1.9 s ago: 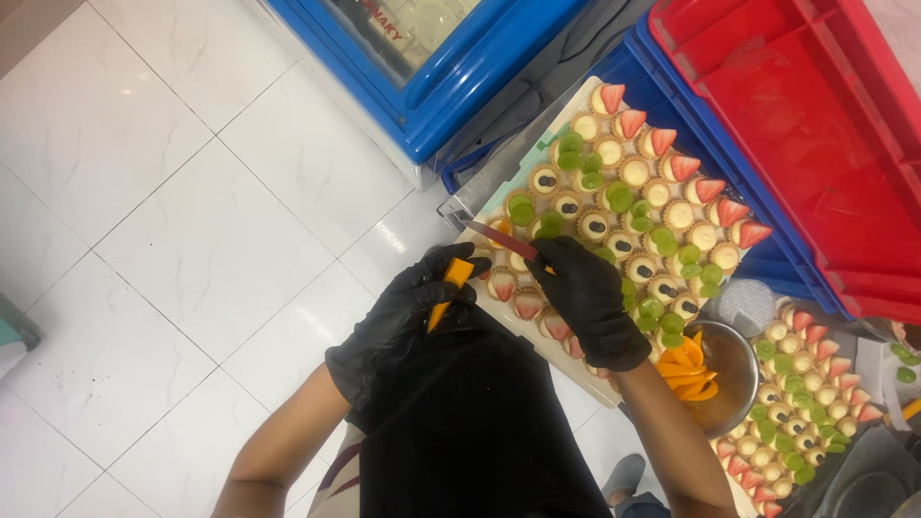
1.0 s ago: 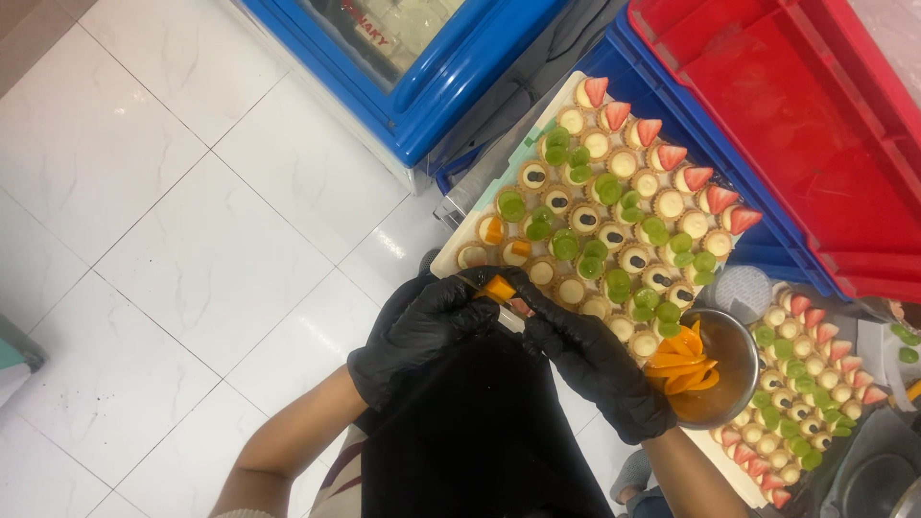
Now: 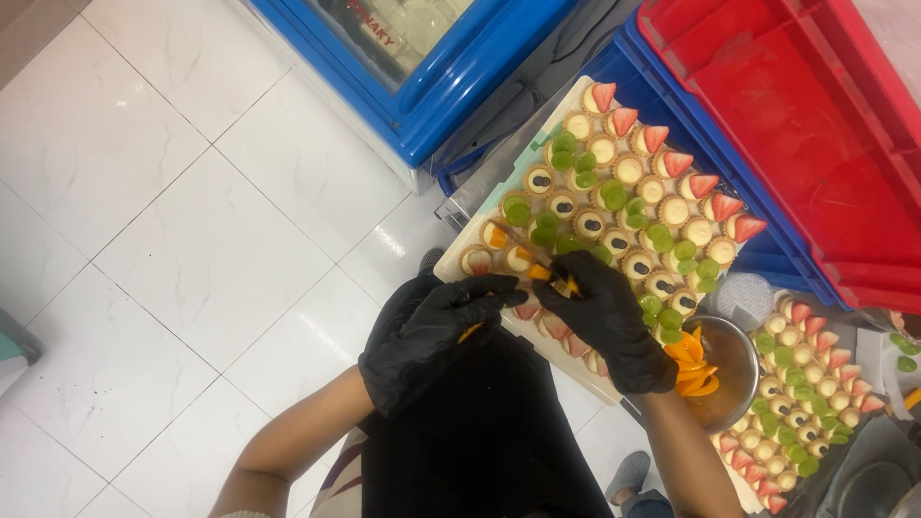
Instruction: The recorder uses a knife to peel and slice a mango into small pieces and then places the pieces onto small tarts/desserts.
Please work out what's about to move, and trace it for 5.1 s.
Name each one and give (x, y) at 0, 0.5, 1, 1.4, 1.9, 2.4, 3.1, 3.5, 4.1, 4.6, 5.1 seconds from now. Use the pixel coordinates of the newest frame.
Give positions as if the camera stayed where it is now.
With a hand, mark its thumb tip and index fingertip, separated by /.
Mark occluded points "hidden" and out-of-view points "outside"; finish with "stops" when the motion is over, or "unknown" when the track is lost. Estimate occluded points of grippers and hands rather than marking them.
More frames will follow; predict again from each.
paring knife with orange handle: (550, 269) (525, 259) (524, 306) (539, 318) (571, 316) (558, 270) (594, 280) (541, 312) (560, 326) (555, 284) (548, 278)
short mango slice: (472, 329) (420, 269) (490, 288) (515, 301) (513, 328) (486, 269) (477, 268) (518, 292) (529, 316) (521, 310) (456, 263)
left hand: (499, 306)/(519, 292) (412, 268)/(428, 229) (489, 301)/(501, 268) (511, 314)/(526, 285) (524, 313)/(545, 306) (482, 264)/(502, 242) (463, 269)/(484, 239) (510, 309)/(529, 280) (516, 314)/(532, 301) (516, 318)/(534, 301) (450, 270)/(466, 242)
right hand: (541, 294)/(549, 287) (524, 270)/(533, 261) (535, 324)/(522, 276) (535, 334)/(527, 287) (549, 329)/(548, 298) (552, 290)/(560, 274) (578, 277)/(580, 263) (548, 341)/(544, 291) (552, 339)/(540, 309) (550, 305)/(561, 291) (543, 295)/(556, 284)

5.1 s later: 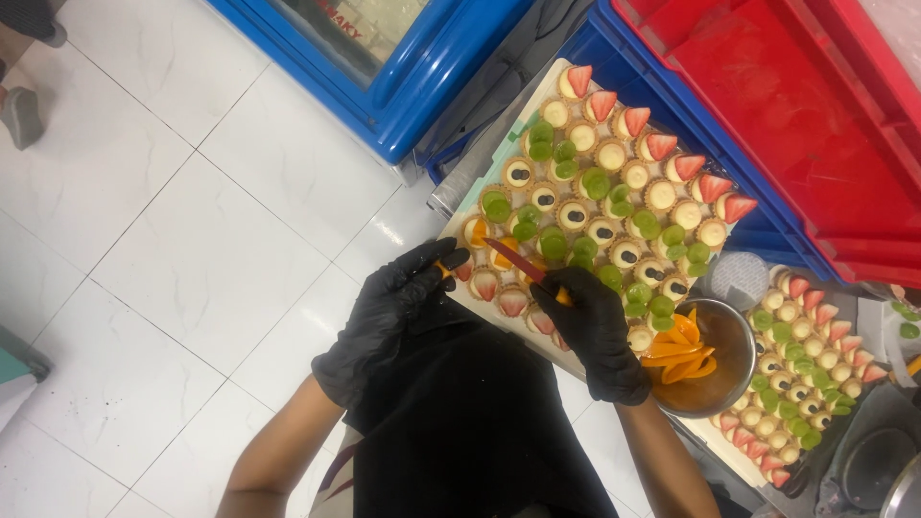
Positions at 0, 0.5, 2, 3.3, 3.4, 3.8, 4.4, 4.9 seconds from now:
paring knife with orange handle: (540, 275) (596, 279) (587, 273) (579, 270) stops
right hand: (535, 292)/(548, 280) (606, 302)/(604, 261) (602, 293)/(594, 255) stops

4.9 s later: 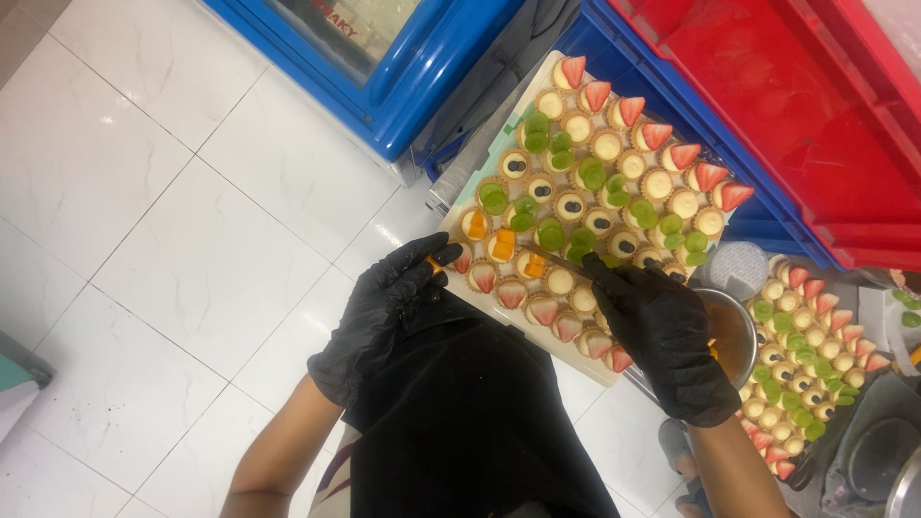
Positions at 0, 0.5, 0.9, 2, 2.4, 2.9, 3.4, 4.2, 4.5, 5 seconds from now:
paring knife with orange handle: (581, 272) (580, 274) (581, 275) (581, 277) (729, 223) (746, 268) (560, 328) (547, 350) (544, 351) (553, 359)
short mango slice: (435, 263) (435, 264) (437, 264) (435, 264) (436, 265) (454, 260) (547, 297) (561, 349) (550, 348) (526, 353)
left hand: (428, 267)/(448, 239) (428, 267)/(450, 241) (427, 266)/(448, 241) (425, 265)/(446, 238) (427, 265)/(449, 240) (449, 261)/(471, 234) (548, 311)/(573, 271) (555, 352)/(579, 331) (545, 345)/(570, 328) (523, 362)/(539, 354)
right hand: (602, 295)/(591, 259) (600, 298)/(589, 262) (601, 302)/(591, 264) (599, 302)/(589, 266) (715, 256)/(741, 215) (743, 262)/(764, 231) (574, 370)/(579, 308) (558, 386)/(549, 358) (563, 390)/(541, 372) (534, 375)/(548, 347)

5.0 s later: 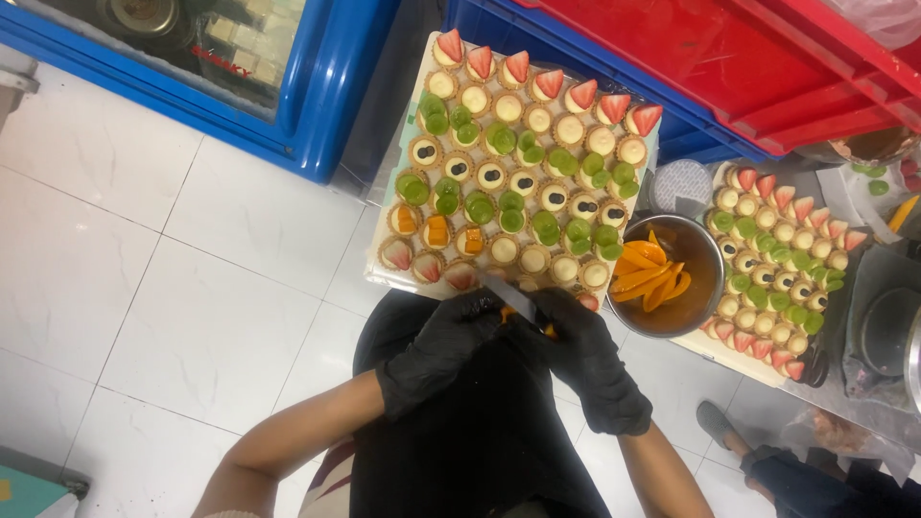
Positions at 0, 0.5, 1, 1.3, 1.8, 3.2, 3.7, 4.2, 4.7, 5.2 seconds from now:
paring knife with orange handle: (530, 311) (534, 245) (523, 241) (517, 242) (523, 270) (642, 261) (681, 289) (695, 291) (694, 303) (712, 296)
short mango slice: (505, 314) (507, 256) (464, 259) (469, 262) hidden hidden hidden hidden hidden hidden
left hand: (503, 323)/(518, 312) (499, 265)/(500, 224) (460, 265)/(458, 222) (466, 272)/(468, 229) (496, 276)/(504, 260) (440, 271)/(436, 221) (617, 324)/(627, 299) (597, 246)/(589, 247) (611, 284)/(609, 278) (664, 305)/(627, 275)
right hand: (516, 332)/(523, 301) (522, 270)/(533, 249) (516, 253)/(528, 242) (518, 253)/(525, 241) (514, 289)/(519, 261) (628, 250)/(634, 237) (668, 281)/(664, 268) (676, 300)/(672, 283) (674, 303)/(667, 286) (688, 310)/(681, 294)

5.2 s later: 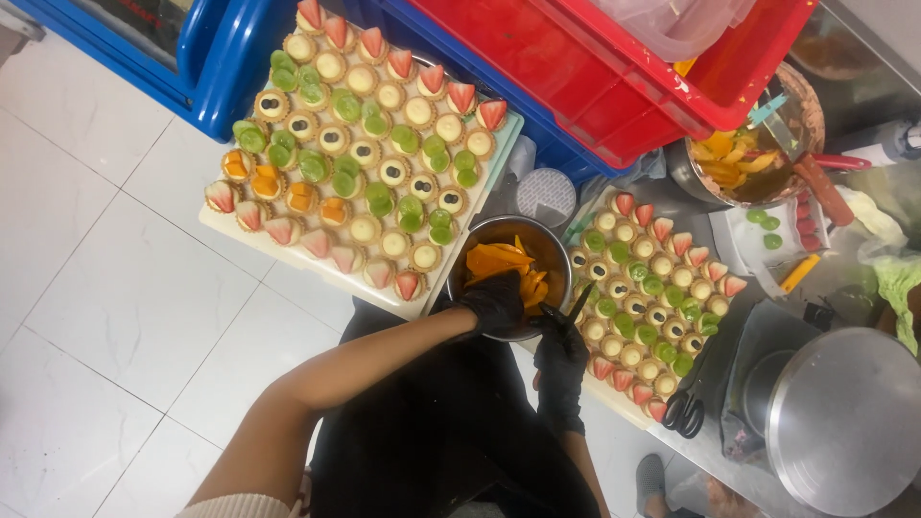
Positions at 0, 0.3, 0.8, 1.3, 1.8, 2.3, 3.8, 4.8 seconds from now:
paring knife with orange handle: (571, 317) (570, 314) (447, 277) (347, 239) (378, 260) (348, 210) (325, 254) (336, 259)
long mango slice: hidden (522, 284) (401, 274) (348, 274) (287, 272) (270, 260) (263, 261) (301, 293)
left hand: (538, 322)/(512, 287) (536, 286)/(546, 282) (398, 244)/(427, 265) (333, 248)/(368, 251) (290, 291)/(303, 243) (265, 252)/(300, 233) (252, 235)/(287, 226) (303, 261)/(331, 263)
right hand: (544, 327)/(543, 310) (582, 313)/(576, 274) (459, 301)/(456, 246) (363, 262)/(349, 224) (358, 278)/(358, 251) (324, 236)/(322, 223) (333, 275)/(318, 230) (316, 283)/(302, 242)

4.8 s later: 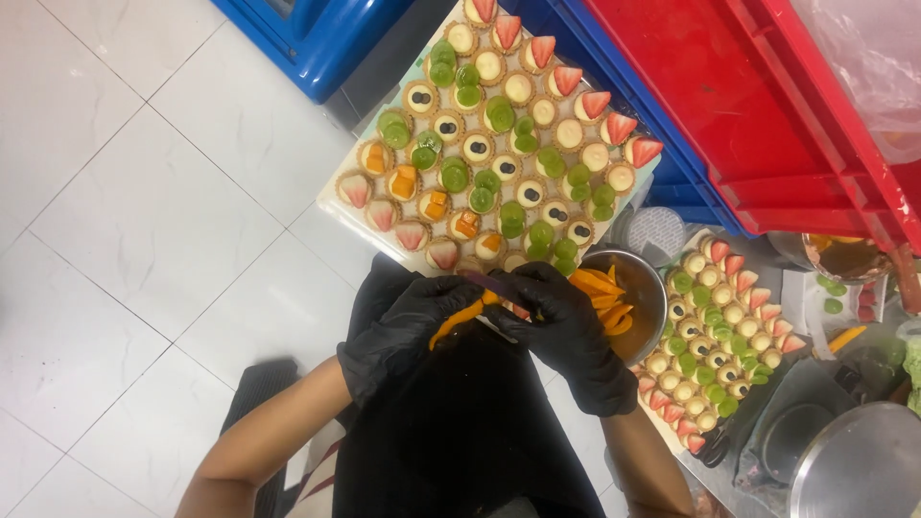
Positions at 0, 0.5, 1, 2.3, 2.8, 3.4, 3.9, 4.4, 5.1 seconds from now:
paring knife with orange handle: (518, 301) (511, 257) (500, 257) (536, 319) (544, 272) (519, 260) (509, 303) (523, 311) (527, 283)
long mango slice: (459, 318) (436, 300) (408, 282) (484, 328) (475, 325) (429, 282) (472, 298) (490, 311) (465, 317)
left hand: (471, 290)/(487, 291) (453, 276)/(472, 269) (413, 250)/(443, 243) (486, 338)/(500, 301) (492, 311)/(519, 307) (446, 304)/(467, 255) (467, 282)/(490, 268) (486, 301)/(501, 282) (471, 306)/(490, 297)
right hand: (491, 319)/(484, 275) (498, 271)/(518, 268) (501, 264)/(505, 249) (507, 333)/(512, 285) (524, 289)/(532, 274) (514, 273)/(526, 262) (508, 326)/(504, 270) (519, 329)/(518, 284) (509, 302)/(521, 283)

